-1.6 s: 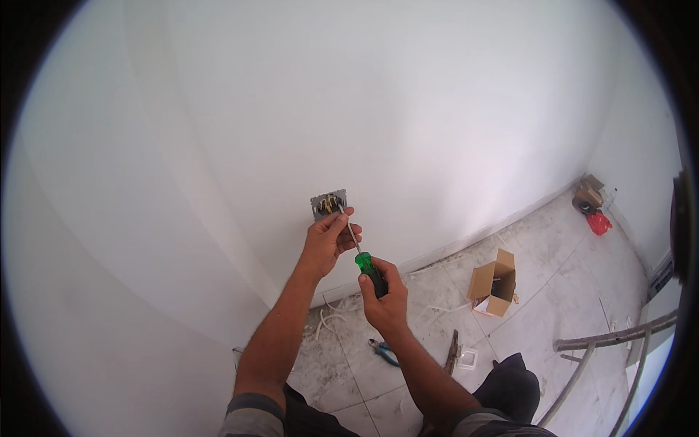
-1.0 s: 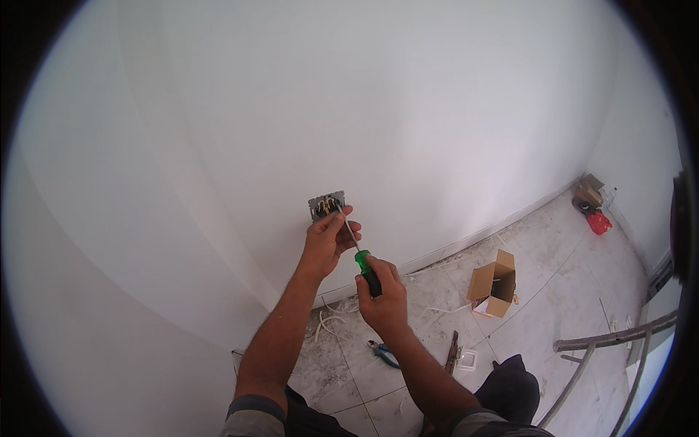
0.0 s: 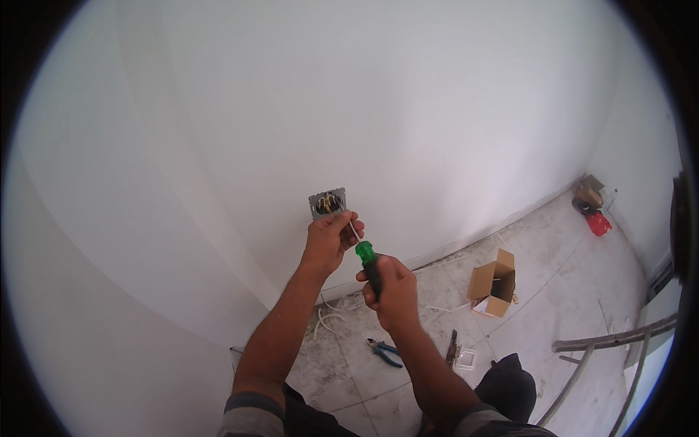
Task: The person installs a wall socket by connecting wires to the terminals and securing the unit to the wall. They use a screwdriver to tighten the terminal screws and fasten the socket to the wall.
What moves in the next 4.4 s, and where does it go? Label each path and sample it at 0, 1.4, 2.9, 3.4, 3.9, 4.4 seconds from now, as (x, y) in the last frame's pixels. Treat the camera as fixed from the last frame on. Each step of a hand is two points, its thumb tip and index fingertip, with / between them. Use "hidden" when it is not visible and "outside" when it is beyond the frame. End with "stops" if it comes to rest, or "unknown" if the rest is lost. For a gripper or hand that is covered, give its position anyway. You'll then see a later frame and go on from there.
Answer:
green and black screwdriver: (366, 253) (364, 254) (366, 250) (369, 250) (349, 265) (342, 266)
left hand: (346, 211)/(354, 216) (347, 210)/(354, 212) (346, 214)/(354, 217) (346, 212)/(351, 217) (338, 221)/(338, 229) (326, 220)/(329, 221)
right hand: (374, 263)/(371, 254) (377, 259)/(370, 253) (370, 259)/(369, 249) (379, 253)/(373, 248) (352, 275)/(357, 265) (340, 277)/(349, 263)

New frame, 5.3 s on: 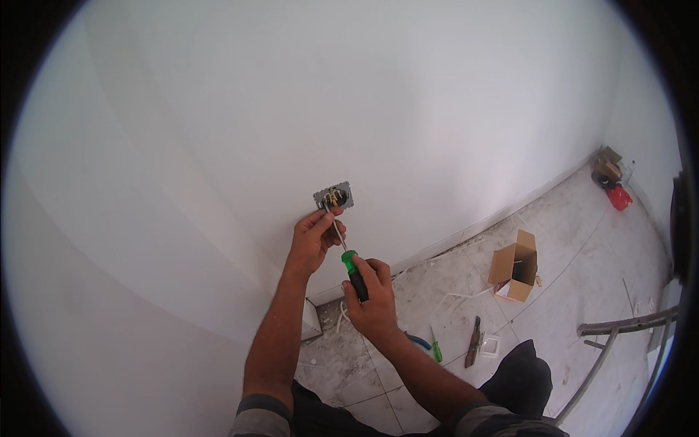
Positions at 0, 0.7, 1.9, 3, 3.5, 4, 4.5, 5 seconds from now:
right hand: (348, 286)/(356, 257) (347, 287)/(355, 258) (364, 260)/(358, 253) (356, 263)/(361, 249) (357, 260)/(356, 253) (359, 263)/(352, 255) (357, 267)/(348, 261) (365, 262)/(358, 254)

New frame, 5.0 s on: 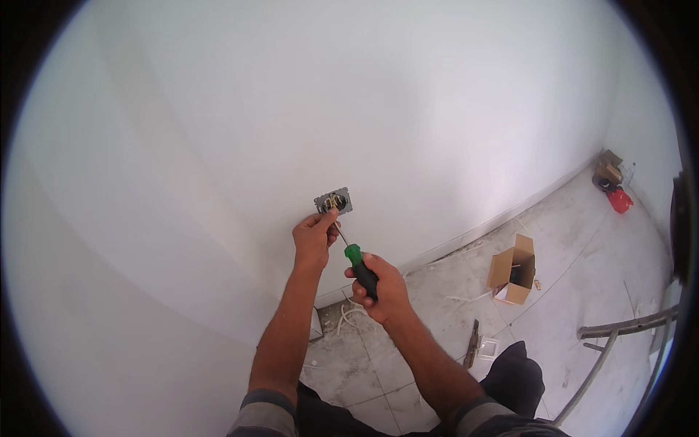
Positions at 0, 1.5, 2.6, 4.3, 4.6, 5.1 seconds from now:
green and black screwdriver: (354, 255) (367, 250) (374, 245) (346, 261) (350, 258) (352, 255)
left hand: (334, 211)/(333, 218) (345, 210)/(354, 209) (352, 207)/(360, 211) (326, 215)/(338, 217) stops
right hand: (364, 263)/(357, 256) (365, 265)/(378, 244) (386, 250)/(380, 245) (344, 282)/(353, 254) (349, 271)/(356, 255) (356, 262)/(351, 259)

